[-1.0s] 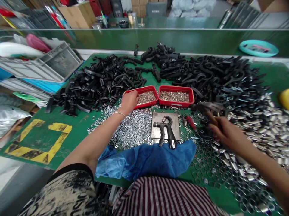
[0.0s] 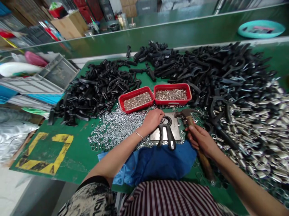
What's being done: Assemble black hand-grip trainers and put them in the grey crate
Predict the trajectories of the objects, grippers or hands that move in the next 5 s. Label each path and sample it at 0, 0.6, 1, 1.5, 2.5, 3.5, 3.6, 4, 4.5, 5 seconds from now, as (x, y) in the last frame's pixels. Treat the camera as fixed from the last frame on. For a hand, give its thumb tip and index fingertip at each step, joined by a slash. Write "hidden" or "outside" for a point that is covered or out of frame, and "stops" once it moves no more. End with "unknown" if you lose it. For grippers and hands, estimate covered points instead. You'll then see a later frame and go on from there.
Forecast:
wooden-handled claw hammer: (198, 143) (197, 141) (189, 126) (201, 143) (202, 149) (203, 145) (203, 145) (203, 145) (209, 142) (193, 133)
left hand: (163, 114)/(164, 116) (166, 118)/(165, 118) (162, 127)/(162, 126) (167, 133)/(168, 133) (168, 129)/(169, 130) (171, 121)/(172, 119) (171, 121)/(172, 119) (170, 121)/(173, 118) (169, 125)/(171, 120) (164, 134)/(161, 134)
right hand: (189, 127)/(187, 130) (189, 126)/(185, 129) (180, 121)/(184, 125) (190, 130)/(189, 132) (190, 132)/(186, 134) (192, 130)/(187, 132) (192, 130)/(188, 132) (192, 130)/(188, 132) (194, 131)/(191, 133) (184, 132)/(188, 135)

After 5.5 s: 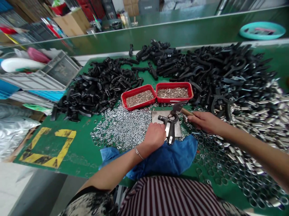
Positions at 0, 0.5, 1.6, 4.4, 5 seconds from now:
wooden-handled claw hammer: (195, 118) (252, 112) (254, 131) stops
assembled black hand-grip trainer: (168, 127) (77, 152) (79, 151) stops
black ridged grip handle: hidden hidden hidden (137, 106) (167, 138)
left hand: (166, 131)/(163, 131) (75, 158)/(74, 159) (157, 122)/(158, 119) (151, 118)/(149, 109) (174, 128)/(172, 124)
right hand: (187, 117)/(192, 123) (239, 112)/(243, 112) (172, 118)/(172, 117) (178, 121)/(179, 121) (178, 125)/(177, 124)

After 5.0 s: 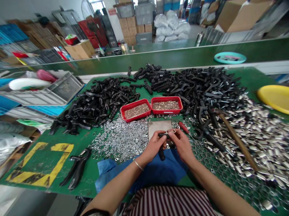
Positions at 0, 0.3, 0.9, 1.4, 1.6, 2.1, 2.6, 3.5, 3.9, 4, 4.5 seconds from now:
black ridged grip handle: (162, 145) (163, 150) (157, 129) (155, 122) (159, 126) (161, 129) (158, 127) (162, 131) (159, 129) (157, 129) (159, 131)
silver coil spring: (168, 133) (169, 136) (153, 113) (152, 117) (156, 118) (160, 121) (151, 115) (157, 118) (151, 117) (150, 117) (157, 117)
adjusting screw with black knob: hidden hidden hidden hidden hidden hidden hidden hidden hidden (212, 102) (169, 125)
left hand: (167, 135)/(165, 132) (172, 140)/(170, 138) (158, 115)/(159, 118) (156, 117)/(158, 118) (160, 118)/(160, 120) (165, 122)/(165, 123) (156, 116)/(159, 119) (162, 118)/(164, 122) (157, 116)/(158, 119) (156, 115)/(157, 119) (161, 118)/(163, 122)
right hand: (170, 132)/(169, 132) (170, 132)/(169, 133) (172, 119)/(172, 121) (165, 118)/(163, 116) (164, 121)/(163, 123) (167, 125)/(165, 133) (207, 98)/(203, 98) (219, 105)/(220, 102) (216, 105)/(215, 102) (208, 105)/(210, 102) (170, 128)/(170, 125)

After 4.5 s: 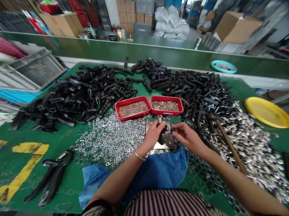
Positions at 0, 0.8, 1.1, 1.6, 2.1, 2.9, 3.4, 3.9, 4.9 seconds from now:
wooden-handled claw hammer: (228, 142) (228, 142) (228, 142) (228, 142) (228, 142) (228, 142) (229, 143) (225, 150) (189, 156)
black ridged grip handle: (162, 134) (162, 129) (162, 132) (164, 134) (164, 135) (154, 139) stops
silver coil spring: (160, 119) (160, 119) (161, 124) (164, 124) (163, 125) (169, 135) stops
adjusting screw with black knob: (172, 129) (168, 129) (167, 129) (169, 132) (167, 134) hidden hidden hidden hidden
left hand: (165, 121)/(165, 125) (165, 122)/(163, 126) (166, 123)/(164, 125) (168, 125)/(165, 129) (167, 125)/(167, 126) (165, 108)/(165, 110) (163, 107)/(162, 108) (155, 126)/(153, 128) (162, 131)/(164, 134)
right hand: (174, 133)/(174, 129) (169, 133)/(166, 129) (168, 125)/(166, 134) (170, 131)/(169, 141) (169, 132)/(168, 140) (202, 138)/(197, 140) (220, 136)/(225, 137) (216, 137)/(217, 142) (185, 149)/(182, 146)

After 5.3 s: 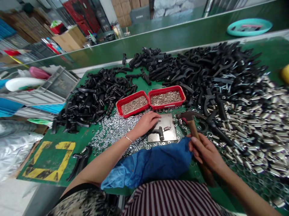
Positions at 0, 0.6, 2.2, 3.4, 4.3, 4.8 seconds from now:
wooden-handled claw hammer: (199, 145) (193, 138) (209, 132) stops
black ridged grip handle: (154, 131) (156, 134) (179, 128) (172, 147) (171, 137) (172, 153)
black hooked grip handle: (145, 77) (145, 77) hidden (158, 141) (164, 128) (165, 142)
silver coil spring: (167, 128) (166, 130) (194, 125) (168, 133) (172, 121) (178, 133)
left hand: (159, 120)/(162, 119) (163, 131)/(161, 129) unknown
right hand: (192, 138)/(188, 136) (187, 140)/(186, 140) (191, 124)/(191, 122) (169, 128)/(173, 133) (168, 122)/(172, 127) (169, 135)/(164, 137)

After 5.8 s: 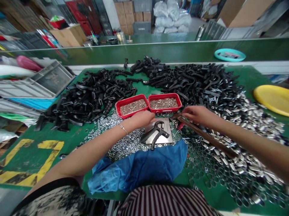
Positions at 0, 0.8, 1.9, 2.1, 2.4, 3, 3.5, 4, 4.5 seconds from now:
wooden-handled claw hammer: (204, 135) (204, 135) hidden hidden (196, 133) (189, 134) (185, 137) (225, 128) (220, 128)
black hooked grip handle: (150, 132) (150, 132) (150, 132) (155, 127) (158, 126) (160, 126) (158, 129) (165, 136) (165, 135)
red-handled screwdriver: (181, 126) (181, 126) (181, 126) (181, 126) (181, 126) (181, 126) (181, 126) (181, 126) (183, 114)
left hand: (158, 119)/(153, 120) (158, 103)/(157, 104) (152, 122)/(150, 123) (158, 126)/(156, 128) (158, 125)/(157, 127) (163, 138)/(163, 131) (161, 137)/(156, 120) (158, 132)/(156, 126) (159, 133)/(156, 126)
right hand: (181, 114)/(180, 115) (164, 101)/(164, 102) (165, 121)/(165, 122) (164, 121)/(165, 121) (180, 124)/(187, 123) (182, 132)/(183, 132) (178, 136)/(179, 138) (207, 118)/(206, 116) (178, 115)/(180, 115)

